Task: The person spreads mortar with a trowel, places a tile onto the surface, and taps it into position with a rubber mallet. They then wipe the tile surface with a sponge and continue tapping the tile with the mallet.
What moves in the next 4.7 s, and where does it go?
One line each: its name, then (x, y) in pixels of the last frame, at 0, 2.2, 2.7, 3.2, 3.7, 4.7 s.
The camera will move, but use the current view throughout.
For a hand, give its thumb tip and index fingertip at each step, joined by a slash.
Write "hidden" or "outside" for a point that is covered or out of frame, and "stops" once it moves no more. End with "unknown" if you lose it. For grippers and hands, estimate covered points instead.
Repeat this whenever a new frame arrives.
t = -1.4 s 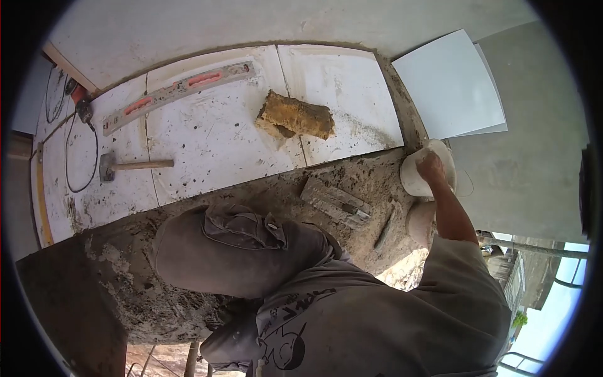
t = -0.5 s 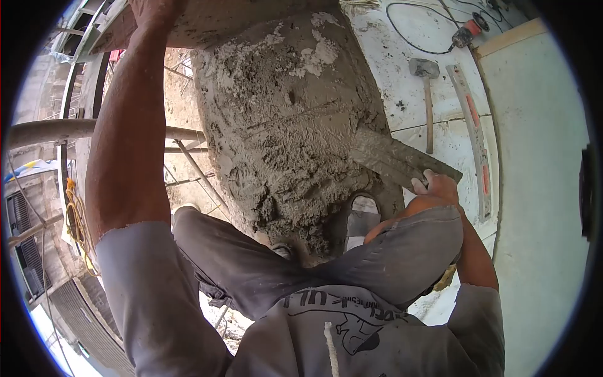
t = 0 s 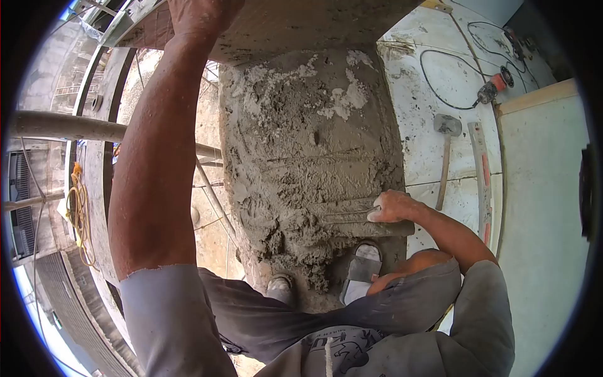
large white square tile: (283, 24) hidden (268, 15) outside outside outside
mortar-covered rectangular trowel: (363, 217) hidden (339, 83) (322, 72) (335, 90) (361, 171)

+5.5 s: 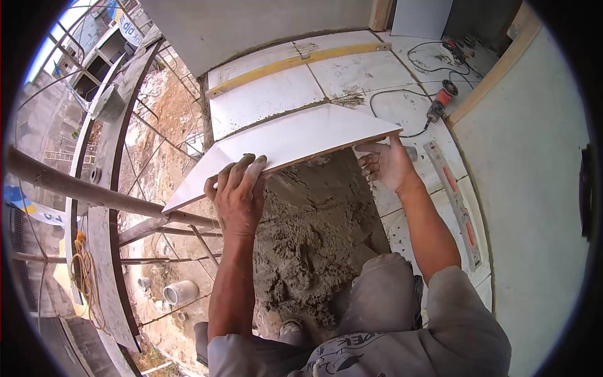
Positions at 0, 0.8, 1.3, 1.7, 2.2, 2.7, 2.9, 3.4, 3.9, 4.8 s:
large white square tile: (287, 141) (289, 178) (292, 178) (291, 178) (293, 181) (290, 181) (290, 181) (288, 185) (290, 180) (290, 176)
rubber mallet with wooden handle: (407, 171) (407, 171) (407, 171) (407, 171) (407, 171) (407, 171) (407, 171) (407, 171) (408, 173) (322, 175)
left hand: (260, 172)/(262, 158) (217, 230)/(212, 233) (233, 240)/(235, 241) (233, 240)/(235, 239) (233, 242)/(235, 241) (235, 240)/(235, 238) (237, 238)/(236, 238) (226, 223)/(220, 222) (292, 234)/(274, 214) (301, 233)/(283, 199)
right hand: (397, 126)/(360, 150) (381, 184)/(375, 192) (375, 196)/(372, 204) (374, 196)/(373, 204) (373, 195)/(382, 200) (370, 201)/(379, 201) (372, 204)/(379, 204) (368, 197)/(374, 197) (412, 211)/(424, 202) (352, 207)/(356, 214)

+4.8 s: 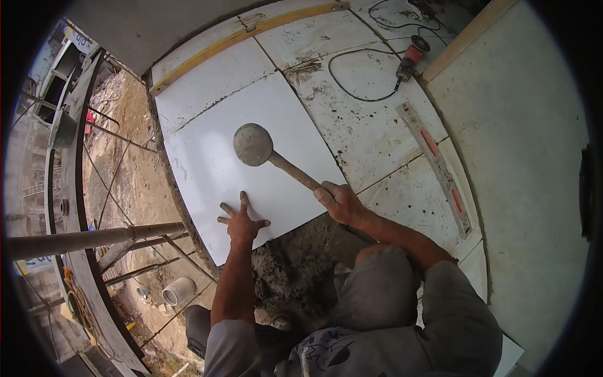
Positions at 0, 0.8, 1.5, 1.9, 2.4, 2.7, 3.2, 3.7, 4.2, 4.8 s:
rubber mallet with wooden handle: (278, 161) (324, 30) (273, 111) (271, 66) (271, 73) (247, 146) (208, 101) (231, 79) (224, 142) (173, 105)
left hand: (268, 227)/(242, 193) (274, 177)/(238, 151) (270, 170)/(235, 146) (268, 169)/(233, 146) (253, 167)/(220, 149) (236, 177)/(202, 161) (230, 179)/(195, 162) stops
right hand: (317, 196)/(324, 201) (319, 93)/(311, 112) (291, 142)/(295, 155) (270, 110)/(271, 128) (272, 121)/(275, 145) (273, 171)/(283, 187) (235, 134)/(245, 154) (229, 133)/(238, 152) (245, 161)/(257, 171) (203, 129)/(217, 144)

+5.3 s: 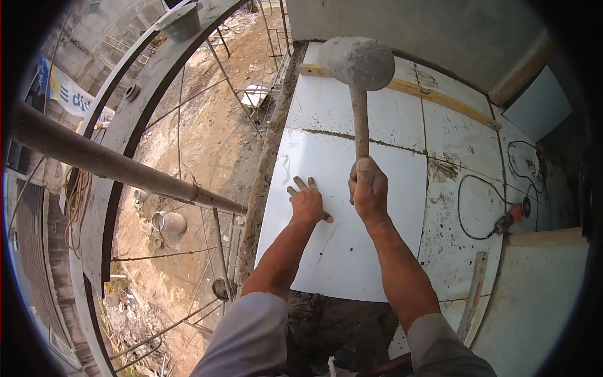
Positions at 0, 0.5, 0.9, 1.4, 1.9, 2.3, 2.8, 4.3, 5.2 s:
rubber mallet with wooden handle: (359, 99) (374, 120) (367, 94) (351, 131) (328, 164) (396, 175) (413, 196) (429, 205) (412, 184)
right hand: (356, 162)/(350, 181) (350, 165)/(346, 177) (348, 149)/(343, 165) (348, 166)/(347, 178) (349, 180)/(352, 193) (398, 209)/(392, 222) (406, 227)/(397, 245) (412, 237)/(399, 248) (400, 227)/(392, 240)

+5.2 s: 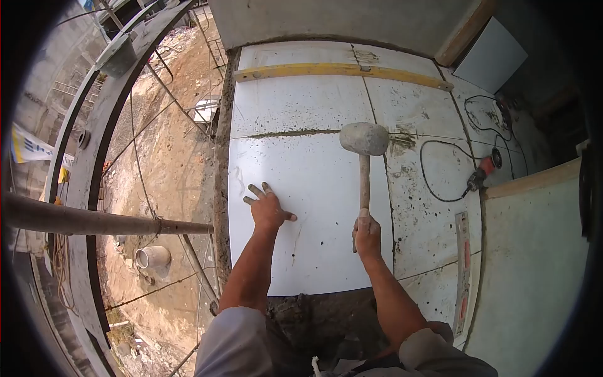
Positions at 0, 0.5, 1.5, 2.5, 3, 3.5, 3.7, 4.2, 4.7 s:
rubber mallet with wooden handle: (365, 166) (353, 131) (273, 103) (251, 112) (307, 156) (391, 182) (479, 150) (404, 177) (433, 187)
left hand: (292, 223)/(261, 186) (293, 221)/(260, 185) (291, 221)/(260, 184) (291, 220)/(262, 185) (293, 222)/(261, 186) (294, 221)/(262, 185) (299, 226)/(269, 192) (332, 246)/(310, 198) (331, 240)/(310, 191)
right hand: (362, 211)/(359, 226) (359, 193)/(351, 217) (294, 160)/(295, 179) (268, 157)/(272, 169) (323, 191)/(326, 204) (391, 214)/(387, 232) (463, 210)/(438, 223) (404, 224)/(391, 236) (424, 235)/(407, 253)

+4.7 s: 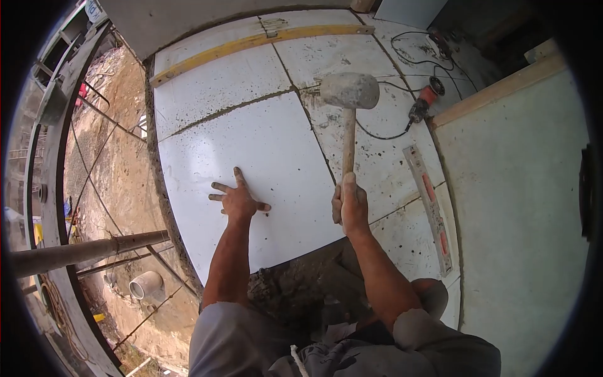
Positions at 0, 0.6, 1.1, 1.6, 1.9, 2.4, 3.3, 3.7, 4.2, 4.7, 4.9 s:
mortar-covered rectangular trowel: (343, 286) (343, 286) (343, 286) (343, 286) (343, 286) (343, 286) (341, 309) (272, 284) (361, 266) (356, 291) (347, 282)
rubber mallet with wooden handle: (350, 123) (446, 98) (458, 134) (400, 157) (368, 186) (390, 188) (377, 233) stops
right hand: (351, 175)/(341, 198) (408, 169)/(374, 182) (409, 177)/(374, 189) (368, 204)/(356, 222) (366, 219)/(346, 237) (384, 232)/(377, 244) (365, 316)/(377, 304) (269, 287)/(280, 273) (374, 255)/(389, 245) (377, 302)/(392, 292) (362, 296)/(372, 287)

